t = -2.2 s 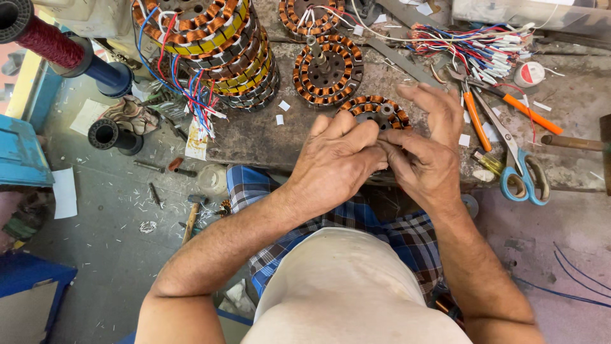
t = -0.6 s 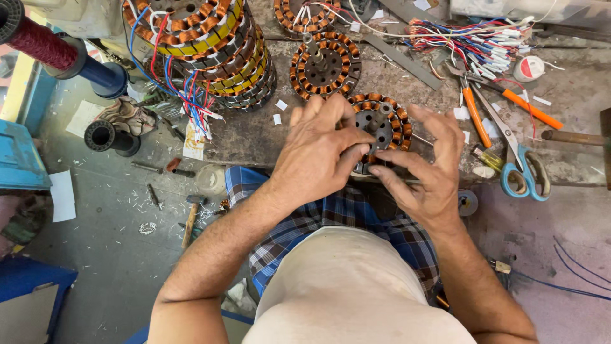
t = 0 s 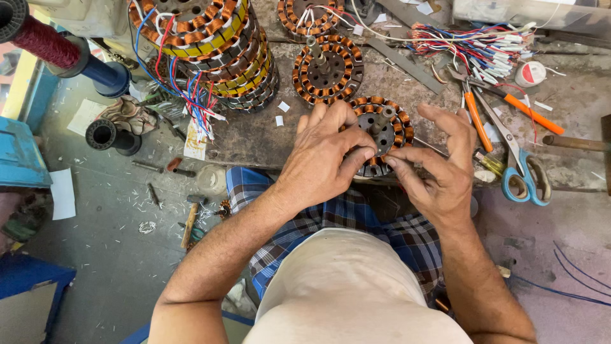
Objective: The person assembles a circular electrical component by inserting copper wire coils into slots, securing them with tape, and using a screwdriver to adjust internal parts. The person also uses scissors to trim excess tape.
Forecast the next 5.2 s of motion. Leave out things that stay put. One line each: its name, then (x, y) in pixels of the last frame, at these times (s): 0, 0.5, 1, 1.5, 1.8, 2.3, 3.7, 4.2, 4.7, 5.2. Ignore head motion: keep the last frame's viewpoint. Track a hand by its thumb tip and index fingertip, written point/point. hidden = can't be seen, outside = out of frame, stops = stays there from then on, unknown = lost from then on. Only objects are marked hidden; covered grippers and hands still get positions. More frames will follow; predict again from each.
left hand: (371, 156)/(370, 148) (383, 160)/(384, 148) (385, 162)/(381, 153) (378, 168)/(381, 158) (374, 156)/(375, 145) (381, 159)/(378, 151) (372, 164)/(372, 155) (358, 138)/(358, 126) (377, 169)/(371, 152) (389, 151)/(382, 146)
right hand: (388, 163)/(396, 152) (379, 177)/(389, 165) (382, 177)/(392, 167) (387, 152)/(393, 142) (401, 156)/(409, 146) (382, 170)/(391, 160) (389, 159)/(395, 149) (375, 167)/(388, 148) (381, 152)/(389, 147) (441, 132)/(449, 127)

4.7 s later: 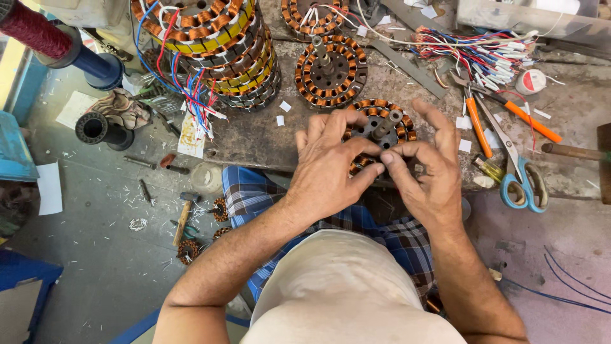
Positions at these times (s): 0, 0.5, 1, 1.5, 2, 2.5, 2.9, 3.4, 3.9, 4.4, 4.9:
copper-wound motor stator with metal shaft: (378, 138) (379, 138) (375, 138) (375, 136) (392, 142) (374, 147) (372, 140) (378, 150) (381, 139) (392, 140) (388, 139)
left hand: (380, 173)/(375, 156) (393, 156)/(386, 150) (314, 153)/(320, 137) (340, 168)/(326, 109) (344, 175)/(323, 115) (328, 182)/(312, 144) (333, 166)/(322, 140) (352, 194)/(336, 180) (373, 189)/(352, 179) (358, 186)/(348, 152) (376, 142)/(383, 109)
right hand: (384, 156)/(392, 152) (445, 138)/(453, 134) (405, 174)/(424, 164) (401, 166)/(402, 151) (429, 168)/(444, 140) (411, 142)/(411, 116) (408, 130)/(408, 107) (408, 131)/(400, 106) (400, 107)/(392, 89) (409, 109)/(401, 93) (440, 146)/(440, 120)

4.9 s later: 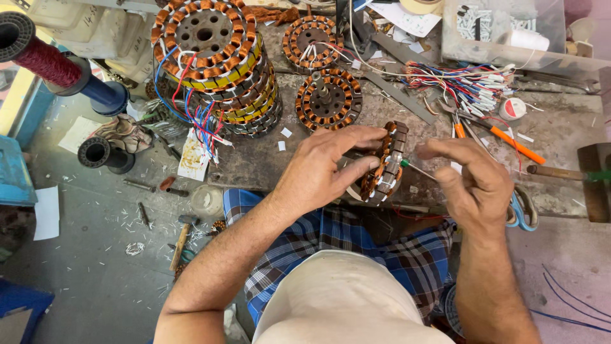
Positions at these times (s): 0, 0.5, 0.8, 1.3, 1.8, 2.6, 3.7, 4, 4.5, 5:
copper-wound motor stator with metal shaft: (385, 161) (388, 164) (386, 163) (381, 164) (385, 163) (386, 160) (359, 156) stops
left hand: (374, 165)/(380, 134) (378, 167)/(380, 152) (374, 160)/(378, 134) (359, 152)/(383, 135) (374, 158)/(384, 139) (370, 161)/(378, 150) (328, 156)/(330, 132) (324, 153)/(318, 130) (357, 167)/(356, 156) (367, 142)/(362, 140)
right hand: (433, 168)/(433, 144) (409, 165)/(413, 154) (412, 160)/(420, 150) (406, 167)/(409, 160) (405, 160)/(410, 148) (417, 168)/(409, 153) (402, 171)/(386, 156) (405, 178)/(389, 162) (419, 181)/(401, 162) (411, 154)/(423, 149)

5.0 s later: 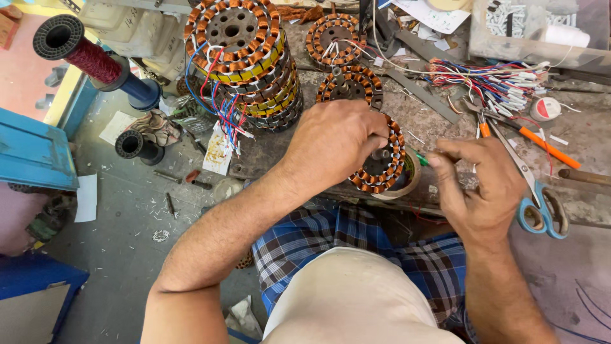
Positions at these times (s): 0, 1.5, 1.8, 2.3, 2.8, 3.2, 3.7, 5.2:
left hand: (383, 141)/(377, 138) (362, 200)/(372, 183) (354, 211)/(367, 190) (349, 213)/(361, 192) (340, 203)/(346, 191) (341, 211)/(355, 192) (367, 227)/(377, 207) (362, 154)/(363, 144)
right hand: (427, 154)/(440, 149) (367, 155)/(369, 143) (366, 160)/(367, 140) (368, 150)/(370, 140) (369, 162)/(375, 154) (372, 169)/(379, 159) (357, 151)/(365, 143) (367, 162)/(374, 154)

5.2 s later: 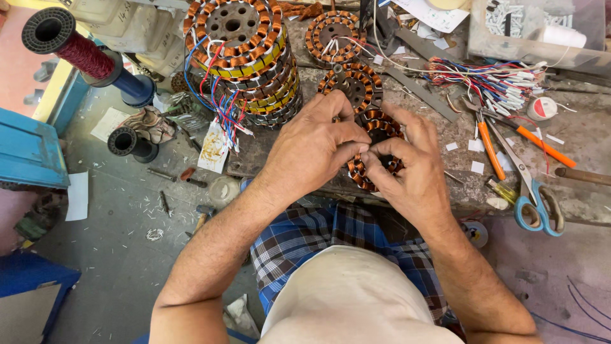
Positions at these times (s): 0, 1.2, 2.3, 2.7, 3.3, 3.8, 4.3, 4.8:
left hand: (363, 151)/(364, 141) (360, 160)/(356, 150) (365, 170)/(359, 151) (366, 146)/(366, 134) (367, 153)/(365, 137) (357, 168)/(358, 163) (376, 164)/(377, 155) (376, 144)/(381, 118)
right hand: (368, 160)/(374, 151) (380, 177)/(389, 166) (430, 123)/(436, 112) (377, 171)/(374, 161) (367, 185)/(373, 164) (386, 155)/(395, 146) (392, 133)/(400, 126) (375, 162)/(381, 152)

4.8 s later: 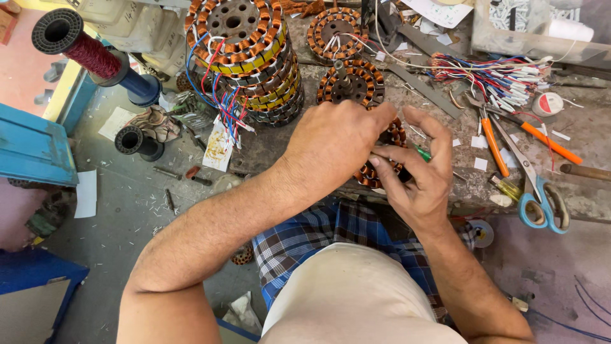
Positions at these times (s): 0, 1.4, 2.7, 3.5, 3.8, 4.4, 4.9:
left hand: (375, 141)/(380, 115) (355, 144)/(355, 131) (372, 148)/(372, 138) (343, 133)/(352, 117) (367, 150)/(367, 134) (361, 156)/(356, 148) (357, 140)/(355, 117)
right hand: (375, 159)/(380, 150) (370, 171)/(367, 160) (369, 170)/(374, 155) (369, 166)/(373, 148) (373, 164)/(377, 151) (380, 157)/(386, 144) (387, 141)/(397, 127)

